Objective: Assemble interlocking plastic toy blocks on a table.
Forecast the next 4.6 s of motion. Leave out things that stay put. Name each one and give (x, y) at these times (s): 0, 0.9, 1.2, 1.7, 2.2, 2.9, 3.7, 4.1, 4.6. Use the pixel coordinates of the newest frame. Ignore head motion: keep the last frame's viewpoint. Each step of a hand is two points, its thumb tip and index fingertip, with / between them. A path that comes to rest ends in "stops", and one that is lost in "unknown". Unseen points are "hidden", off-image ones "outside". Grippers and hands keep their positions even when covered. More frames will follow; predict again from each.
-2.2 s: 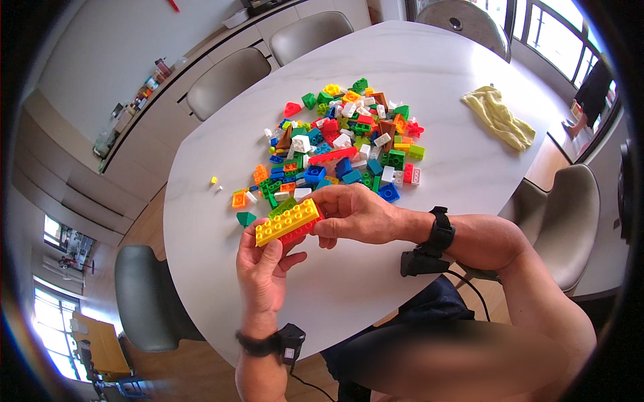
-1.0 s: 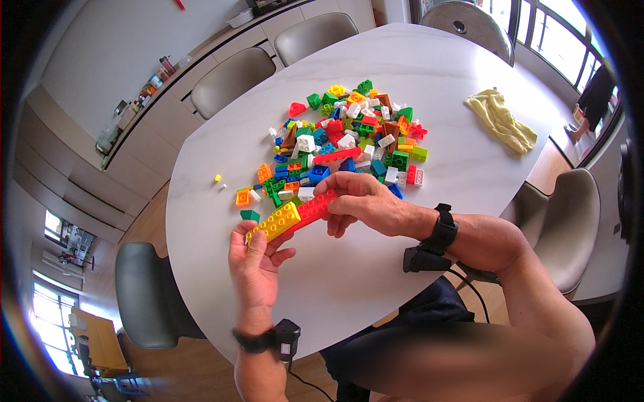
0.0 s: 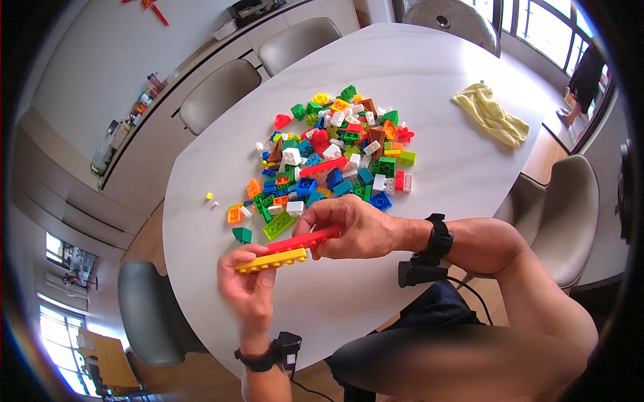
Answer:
long yellow toy plate: (272, 261) (280, 267) (282, 275) (280, 276) (279, 280) (195, 264) (235, 254) (238, 253) (238, 280)
long red toy plate: (304, 240) (313, 247) (310, 255) (309, 259) (323, 259) (227, 245) hidden hidden (270, 256)
long red toy plate: (323, 167) (323, 167) (323, 167) (323, 167) (323, 167) (323, 160) (300, 231) (305, 234) (306, 254)
left hand: (272, 266)/(250, 255) (282, 272)/(254, 254) (290, 284)/(264, 251) (293, 281)/(280, 263) (296, 294)/(279, 257) (197, 261)/(196, 240) (249, 258)/(239, 226) (264, 258)/(244, 229) (280, 272)/(251, 253)
right hand: (319, 255)/(302, 241) (317, 272)/(307, 245) (320, 277)/(307, 252) (320, 280)/(302, 256) (310, 281)/(300, 262) (338, 176)/(332, 170) (309, 245)/(298, 215) (315, 252)/(300, 221) (314, 267)/(300, 236)

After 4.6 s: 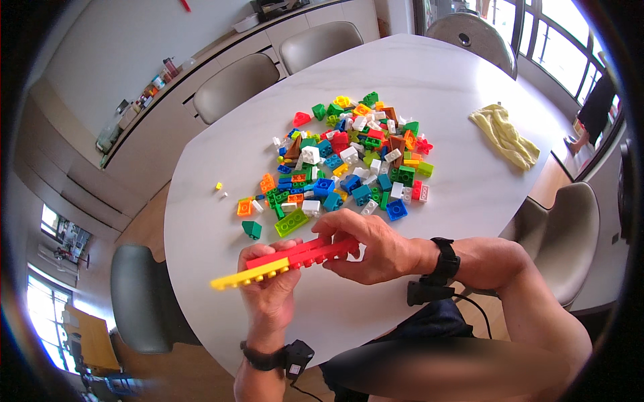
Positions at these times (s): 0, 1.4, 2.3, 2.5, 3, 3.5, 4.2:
long yellow toy plate: (251, 274) (256, 293) (253, 274) (253, 260) (257, 244) (264, 239) (271, 234)
long red toy plate: (287, 252) (293, 274) (287, 257) (285, 259) (281, 265) (288, 261) (294, 257)
long red toy plate: (323, 253) (332, 272) (330, 264) (326, 260) (329, 255) (325, 253) (323, 253)
left hand: (296, 270)/(267, 248) (315, 293)/(283, 268) (300, 283)/(278, 243) (303, 278)/(277, 233) (301, 267)/(279, 237) (306, 265)/(282, 234) (309, 259)/(296, 237)
right hand: (330, 268)/(320, 235) (331, 290)/(324, 263) (329, 286)/(321, 254) (327, 266)/(317, 251) (323, 267)/(312, 242) (324, 267)/(317, 247) (323, 256)/(322, 248)

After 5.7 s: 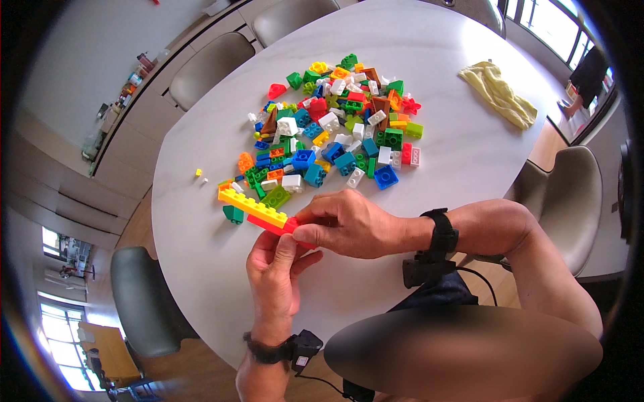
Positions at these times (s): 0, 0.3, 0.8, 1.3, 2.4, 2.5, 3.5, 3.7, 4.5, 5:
long yellow toy plate: (253, 207) (243, 215) (235, 269) (235, 277) (211, 217) (210, 214) (289, 210) (288, 210) (171, 218) (175, 210)
long red toy plate: (274, 228) (274, 233) (276, 266) (278, 271) (251, 224) (251, 221) (307, 241) (308, 241) (202, 229) (204, 230)
long red toy plate: (296, 226) (309, 229) (297, 244) (299, 249) (289, 249) (286, 249) (308, 277) (310, 276) (238, 255) (234, 261)
left hand: (287, 233)/(293, 221) (281, 234)/(282, 219) (296, 263)/(272, 238) (302, 272)/(271, 241) (246, 239)/(226, 204) (242, 238)/(223, 204) (304, 250)/(286, 214) (305, 248)/(287, 214) (195, 239)/(196, 216) (191, 238)/(196, 214)
right hand: (299, 240)/(305, 229) (309, 252)/(297, 218) (313, 257)/(300, 230) (317, 262)/(296, 237) (318, 273)/(305, 248) (318, 277)/(303, 251) (305, 235)/(300, 227) (305, 237)/(300, 228) (312, 222)/(311, 219) (294, 227)/(286, 212)

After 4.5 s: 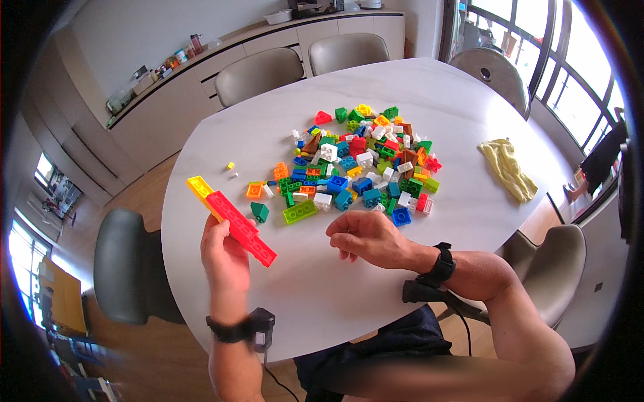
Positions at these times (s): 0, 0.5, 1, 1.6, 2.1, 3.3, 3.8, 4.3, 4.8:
long yellow toy plate: (204, 195) (207, 189) (217, 193) (233, 209) (242, 211) (272, 209) (278, 210) stops
long red toy plate: (230, 215) (230, 217) (240, 219) (269, 227) (271, 231) (298, 244) (302, 239) stops
long red toy plate: (257, 248) (249, 253) (256, 255) (287, 249) (290, 260) (315, 277) (315, 275) stops
lime green toy plate: (300, 211) (294, 214) (312, 262) (323, 244) (316, 234) (322, 233) (317, 232) (311, 240) (314, 239)
left hand: (223, 221)/(226, 201) (216, 220)/(225, 200) (228, 220)/(235, 199) (256, 223)/(246, 207) (266, 231)/(263, 203) (294, 258)/(287, 212) (300, 250)/(290, 210) (300, 251)/(291, 213) (304, 248)/(295, 216)
right hand: (333, 237)/(329, 236) (312, 239)/(307, 224) (315, 253)/(307, 245) (328, 259)/(324, 239) (324, 246)/(322, 227) (315, 256)/(326, 244) (320, 240)/(323, 246) (317, 252)/(320, 242) (320, 247)/(317, 236)

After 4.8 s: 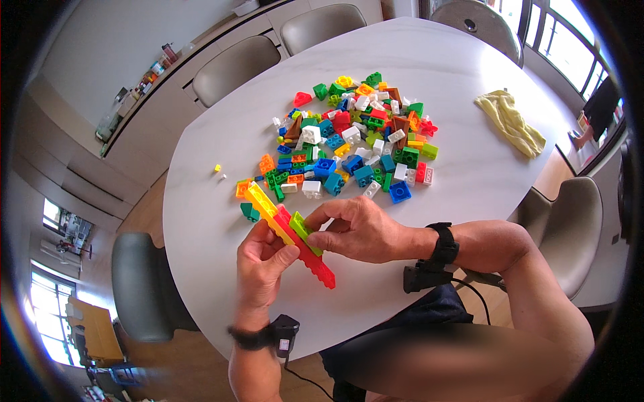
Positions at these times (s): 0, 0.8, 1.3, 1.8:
long yellow toy plate: (267, 208) (266, 199) (280, 197) (289, 197)
left hand: (297, 245)/(285, 211) (299, 248)/(285, 210) (310, 252)/(294, 211) (292, 234)/(291, 206)
right hand: (313, 241)/(310, 229) (314, 258)/(313, 228) (313, 255)/(315, 224) (313, 231)/(318, 230)

